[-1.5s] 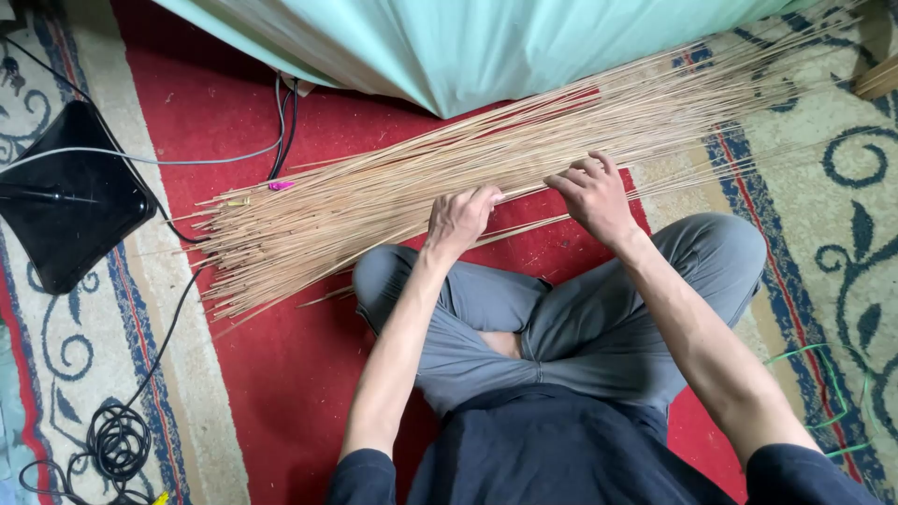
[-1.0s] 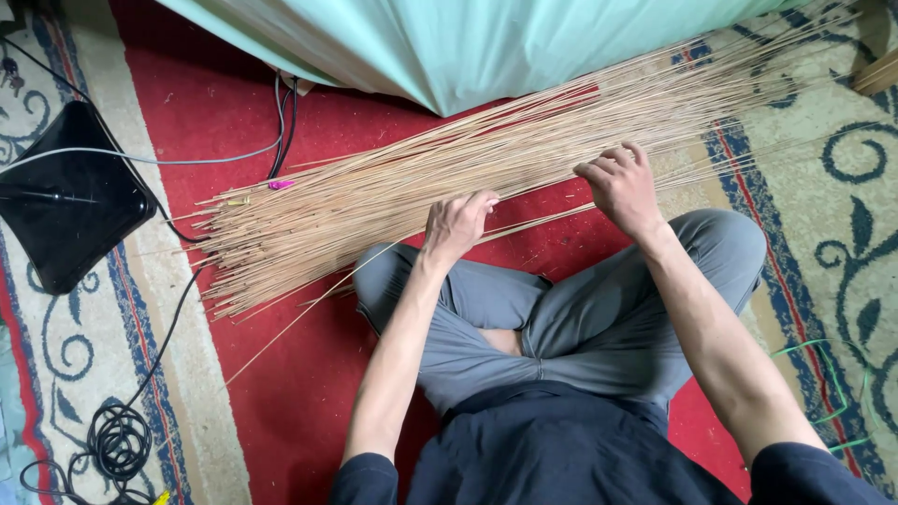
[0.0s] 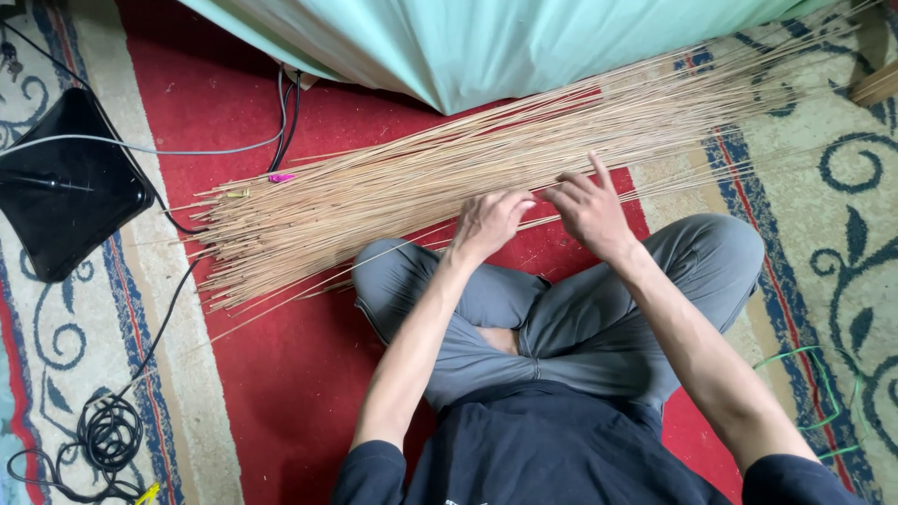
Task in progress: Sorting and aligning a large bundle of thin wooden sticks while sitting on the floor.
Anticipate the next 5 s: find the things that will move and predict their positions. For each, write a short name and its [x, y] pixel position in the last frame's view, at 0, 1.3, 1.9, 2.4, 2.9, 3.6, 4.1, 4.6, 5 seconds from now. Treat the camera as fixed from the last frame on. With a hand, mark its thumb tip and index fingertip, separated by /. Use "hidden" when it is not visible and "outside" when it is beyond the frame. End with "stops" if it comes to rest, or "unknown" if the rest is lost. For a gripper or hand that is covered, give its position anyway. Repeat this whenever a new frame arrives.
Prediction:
thin wooden stick: [536, 196] [541, 200] [535, 201] [522, 197] [522, 201] [524, 207] [522, 204] [520, 201] [510, 201]
left hand: [527, 201]/[532, 197] [510, 208]/[511, 205] [515, 209]/[516, 206] [513, 203]/[512, 204] [508, 207]/[508, 206] [509, 209]/[505, 210] [502, 210]/[500, 208] [484, 211]/[483, 210] [482, 208]/[481, 206]
right hand: [561, 195]/[546, 194] [569, 196]/[562, 195] [543, 207]/[539, 199] [531, 202]/[525, 201] [538, 199]/[530, 200] [535, 205]/[530, 197] [548, 203]/[537, 200] [549, 199]/[543, 199] [532, 198]/[526, 197]

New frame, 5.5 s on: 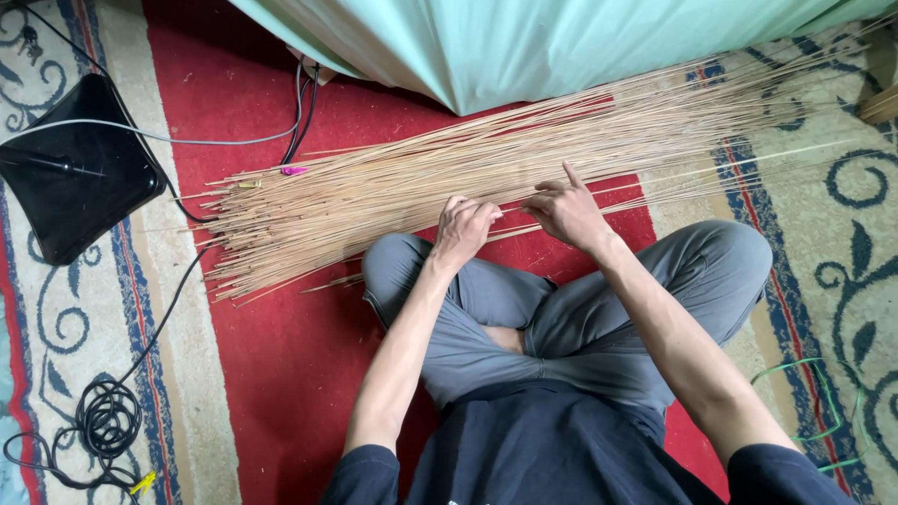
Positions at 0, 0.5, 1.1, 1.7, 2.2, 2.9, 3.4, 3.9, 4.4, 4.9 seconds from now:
left hand: [499, 212]/[498, 211] [493, 204]/[493, 202] [432, 226]/[437, 226] [463, 232]/[465, 230] [484, 233]/[487, 229] [480, 234]/[485, 226] [470, 228]/[470, 230] [475, 229]/[476, 221] [491, 218]/[486, 201] [488, 212]/[480, 199]
right hand: [529, 210]/[528, 205] [546, 204]/[544, 205] [590, 193]/[579, 194] [585, 216]/[569, 204] [582, 226]/[569, 214] [580, 217]/[576, 213] [580, 211]/[572, 208] [581, 209]/[576, 205] [570, 204]/[549, 189] [552, 194]/[538, 177]

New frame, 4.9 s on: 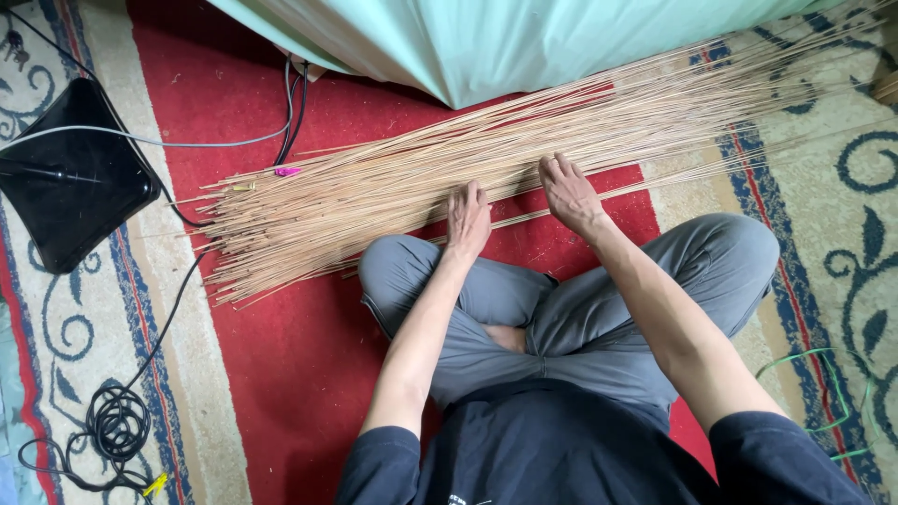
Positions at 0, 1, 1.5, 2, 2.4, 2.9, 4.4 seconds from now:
thin wooden stick: hidden [524, 181] [530, 192] [546, 184] [548, 184] [538, 194] [540, 187]
left hand: [488, 205]/[480, 191] [511, 186]/[517, 181] [492, 195]/[502, 191] [520, 195]/[534, 193] [520, 194]/[533, 189] [528, 200]/[532, 201] [522, 194]/[525, 190]
right hand: [553, 186]/[539, 168] [546, 171]/[533, 168] [565, 176]/[553, 176] [564, 185]/[563, 185] [583, 173]/[578, 176] [558, 196]/[545, 195] [564, 188]/[554, 189]

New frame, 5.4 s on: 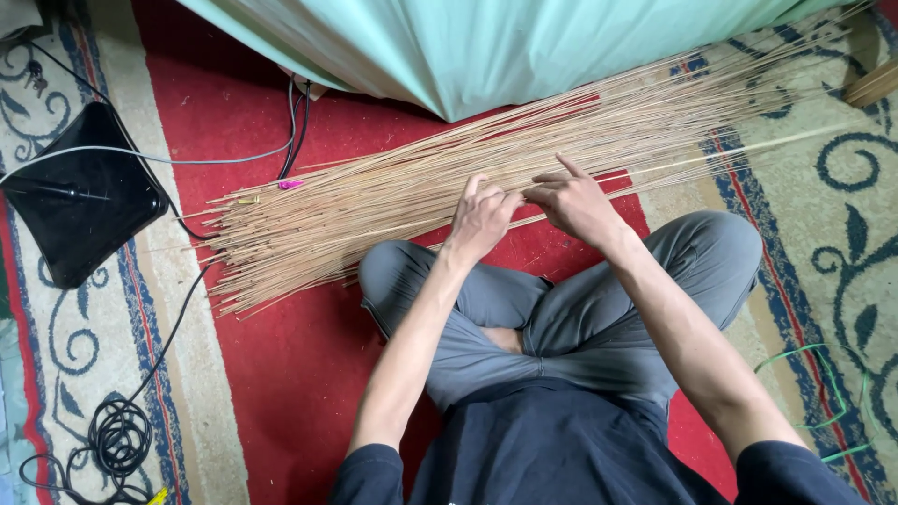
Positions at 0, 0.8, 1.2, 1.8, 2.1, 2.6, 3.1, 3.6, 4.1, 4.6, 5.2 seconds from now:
thin wooden stick: [525, 199] [517, 200] [518, 200] [509, 205] [497, 208] [483, 209] [502, 208] [519, 220] hidden hidden hidden
left hand: [518, 201]/[518, 201] [487, 209]/[486, 207] [477, 212]/[478, 209] [462, 221]/[464, 219] [471, 218]/[473, 216] [446, 219]/[447, 216] [472, 220]/[476, 212] [446, 236]/[449, 235] [453, 233]/[458, 235] [466, 232]/[471, 231] [465, 238]/[470, 233]
right hand: [536, 201]/[529, 201] [542, 198]/[538, 194] [560, 195]/[559, 191] [535, 202]/[533, 199] [503, 207]/[499, 208] [490, 207]/[486, 209] [536, 195]/[527, 199] [589, 199]/[585, 200] [594, 205]/[587, 205] [588, 212]/[578, 207] [583, 212]/[581, 212]

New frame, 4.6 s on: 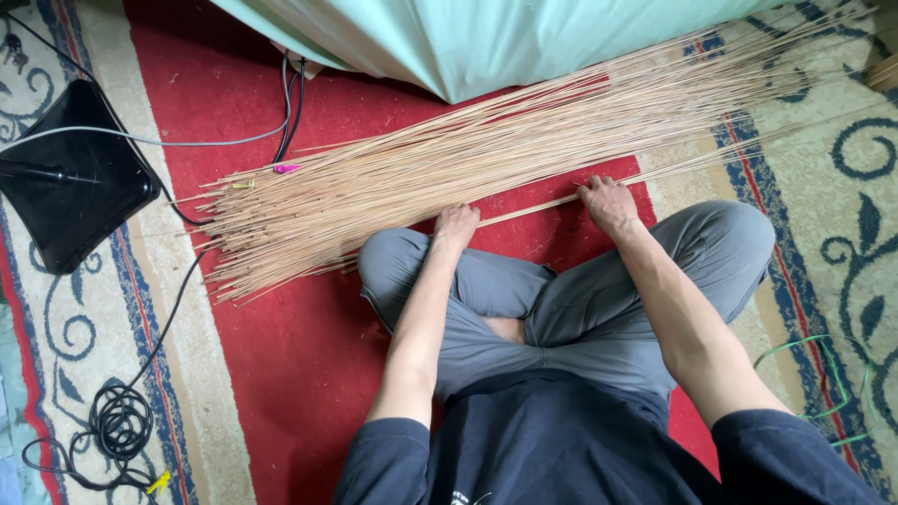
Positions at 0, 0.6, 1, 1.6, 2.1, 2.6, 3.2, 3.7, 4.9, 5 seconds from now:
left hand: [466, 215]/[471, 214] [464, 222]/[469, 216] [463, 224]/[467, 213] [481, 203]/[474, 186] [482, 205]/[469, 183] [468, 203]/[468, 183] [460, 202]/[463, 191] [460, 200]/[463, 191] [455, 201]/[459, 189] [454, 202]/[459, 191]
right hand: [592, 197]/[582, 191] [587, 196]/[585, 196] [585, 194]/[585, 192] [558, 194]/[546, 179] [540, 192]/[527, 167] [543, 194]/[528, 171] [543, 190]/[530, 170] [544, 191]/[529, 170] [543, 186]/[535, 177] [542, 183]/[532, 174]

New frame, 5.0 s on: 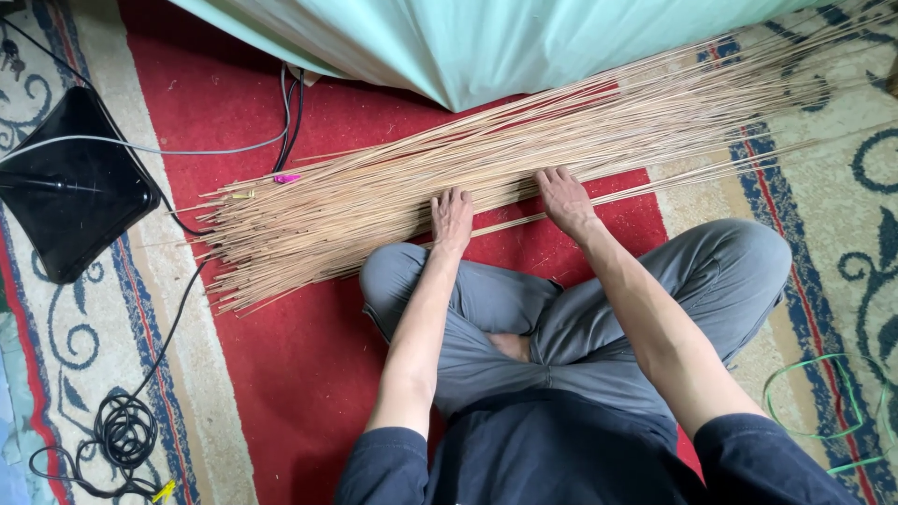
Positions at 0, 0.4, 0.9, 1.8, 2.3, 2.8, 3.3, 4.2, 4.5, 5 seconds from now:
thin wooden stick: hidden [504, 182] [504, 171] [492, 143] [521, 137] [520, 185] [548, 186] [551, 194] stops
left hand: [459, 210]/[464, 198] [462, 194]/[468, 190] [473, 180]/[473, 179] [390, 179]/[396, 175] [514, 154]/[523, 143] [506, 192]/[519, 187] [525, 191]/[535, 186] [531, 200]/[547, 195] [541, 202]/[549, 191] [539, 207]/[553, 176]
right hand: [549, 191]/[539, 182] [550, 180]/[544, 175] [535, 163]/[531, 164] [595, 128]/[579, 129] [547, 147]/[526, 142] [540, 185]/[523, 187] [583, 176]/[578, 174] [586, 194]/[579, 191] [567, 194]/[564, 194] [564, 198]/[563, 195]

